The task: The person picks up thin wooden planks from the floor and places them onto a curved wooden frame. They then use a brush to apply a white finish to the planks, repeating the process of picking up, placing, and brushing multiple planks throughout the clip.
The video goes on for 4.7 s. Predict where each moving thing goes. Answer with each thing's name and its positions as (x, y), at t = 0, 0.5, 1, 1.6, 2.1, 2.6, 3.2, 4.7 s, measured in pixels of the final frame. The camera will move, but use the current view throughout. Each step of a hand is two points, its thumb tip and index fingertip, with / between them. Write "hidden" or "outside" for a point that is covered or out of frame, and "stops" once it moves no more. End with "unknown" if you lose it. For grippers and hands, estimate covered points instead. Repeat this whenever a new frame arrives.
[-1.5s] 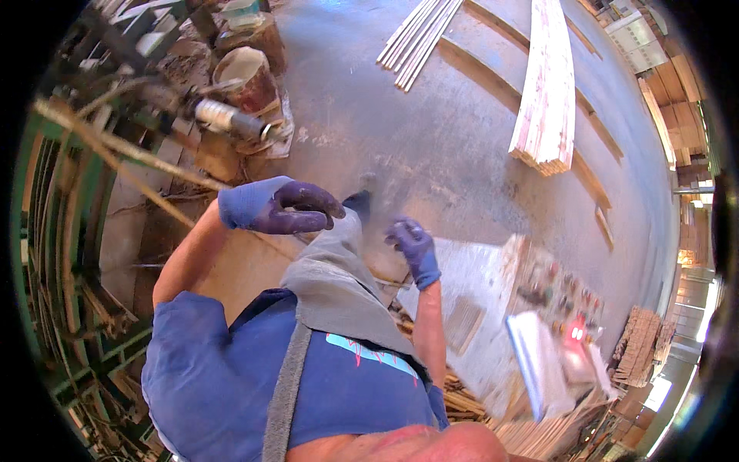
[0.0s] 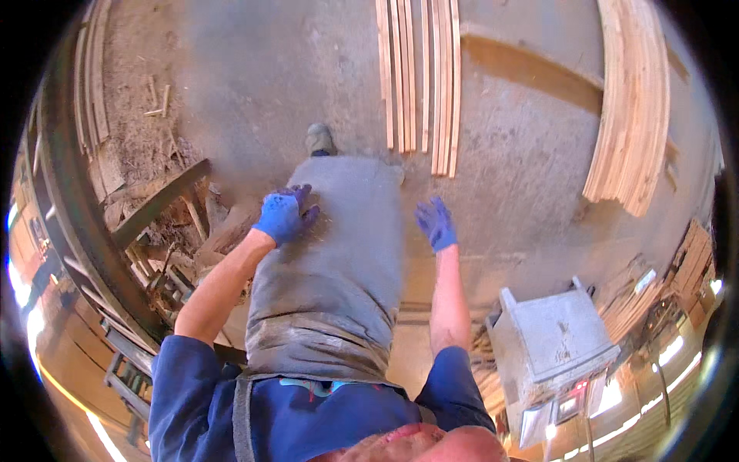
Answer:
bundle of long thin wooden planks: (386, 67) (386, 67) (386, 4) outside (385, 4) stops
left hand: (316, 215)/(308, 196) (324, 150)/(323, 132) (329, 145)/(329, 130) (319, 138)/(318, 127) (321, 139)/(320, 126) (325, 139)/(323, 128) (324, 141)/(324, 129) (330, 141)/(328, 131)
right hand: (436, 202)/(428, 201) (407, 146)/(399, 147) (400, 135)/(390, 134) (379, 99)/(402, 100) (386, 99)/(397, 103) (390, 101)/(402, 106) stops

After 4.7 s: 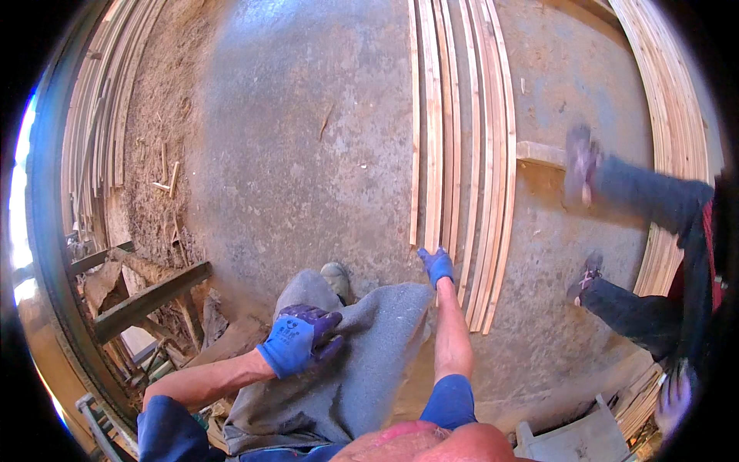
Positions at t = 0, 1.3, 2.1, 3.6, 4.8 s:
bundle of long thin wooden planks: (434, 121) (429, 92) outside hidden hidden
left hand: (339, 339)/(338, 324) (340, 349)/(333, 333) (121, 225)/(147, 244) unknown
right hand: (420, 250)/(435, 251) (403, 274)/(433, 273) (175, 420)/(204, 424) outside unknown

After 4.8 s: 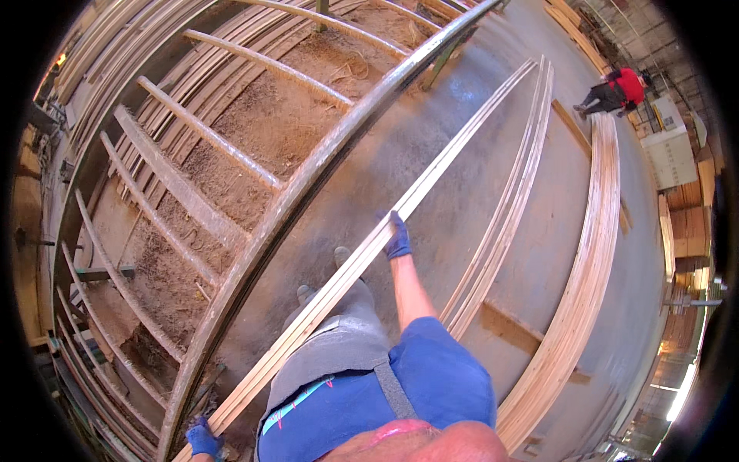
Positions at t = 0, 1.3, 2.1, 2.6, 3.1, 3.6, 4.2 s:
bundle of long thin wooden planks: (398, 215) (322, 139) (196, 271) (175, 286) (160, 325) (178, 261) (218, 207)
left hand: (220, 436)/(203, 420) (175, 432)/(156, 420) (171, 411)/(154, 397) (160, 344)/(156, 338) (158, 360)/(162, 369) (149, 346)/(153, 343) (167, 374)/(171, 363)
right hand: (397, 211)/(384, 211) (299, 154)/(289, 153) (240, 170)/(236, 172) (242, 174)/(246, 173) (223, 214)/(203, 203) (213, 212)/(197, 200) (205, 223)/(199, 210)

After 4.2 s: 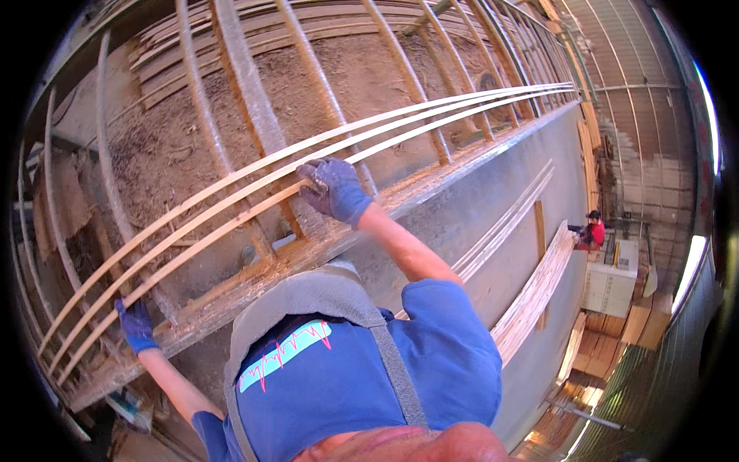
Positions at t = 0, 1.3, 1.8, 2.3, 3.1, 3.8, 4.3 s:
bundle of long thin wooden planks: (298, 165) (326, 154) (330, 150) (337, 156) (340, 163) (282, 194) (212, 227)
right hand: (304, 188)/(305, 171) (319, 180)/(321, 173) (314, 164)/(318, 159) (313, 175)/(316, 172) (318, 180)/(321, 175) (319, 179)/(319, 172) (319, 174)/(318, 167)

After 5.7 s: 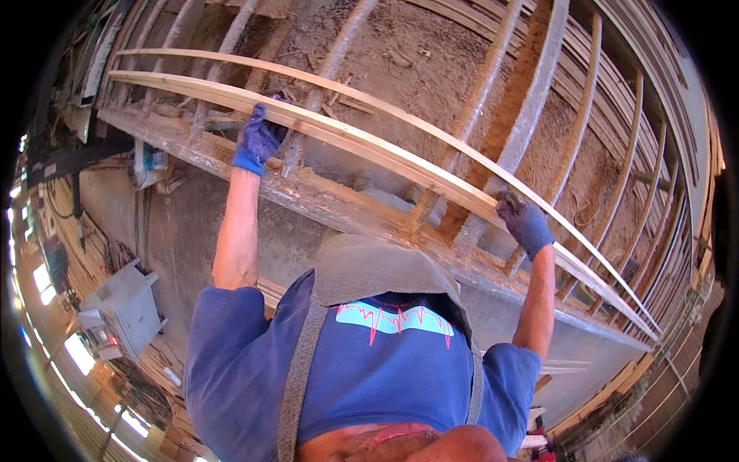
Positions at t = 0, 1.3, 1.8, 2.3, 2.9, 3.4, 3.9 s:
bundle of long thin wooden planks: (383, 150) (479, 198) (484, 196) (490, 200) (385, 140) (367, 130) (354, 120)
left hand: (259, 105)/(273, 98) (253, 98)/(272, 98) (256, 96)/(276, 99) (259, 94)/(282, 98) (268, 94)/(283, 94) (272, 98)/(283, 103) (270, 103)/(281, 112)
right hand: (501, 206)/(503, 201) (507, 189)/(511, 190) (504, 196)/(513, 196) (503, 197)/(512, 198) (521, 180)/(526, 179) (515, 169)/(514, 175) (512, 186)/(514, 189)

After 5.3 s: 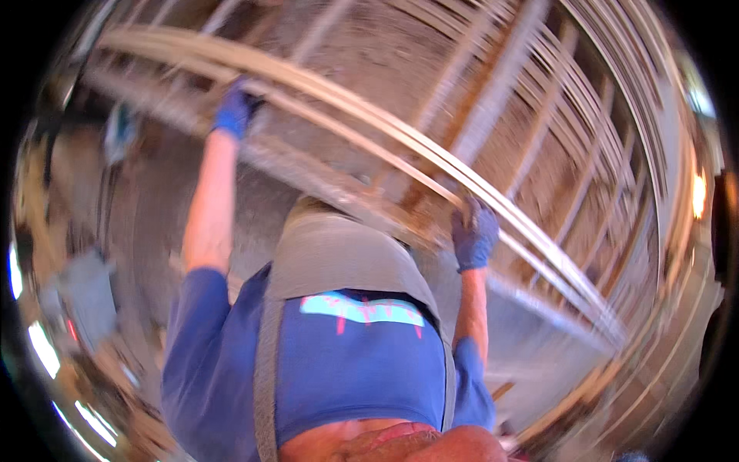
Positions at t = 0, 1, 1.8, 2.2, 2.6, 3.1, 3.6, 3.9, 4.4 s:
bundle of long thin wooden planks: (375, 125) (474, 189) (475, 193) (353, 124) (306, 86) (164, 77) (155, 57) (155, 55) (145, 54)
left hand: (242, 87)/(252, 84) (223, 86)/(231, 92) (227, 93)/(244, 86) (230, 94)/(236, 93) (235, 86)/(244, 90) (144, 170)/(157, 163) (129, 180)/(137, 174) (126, 171)/(135, 167) (129, 147)/(136, 146)
right hand: (457, 213)/(467, 200) (514, 237)/(505, 243) (516, 228)/(505, 230) (514, 230)/(505, 222) (511, 217)/(507, 224) (190, 100)/(192, 83) (160, 75)/(162, 55) (163, 72)/(165, 57) (151, 67)/(151, 57)

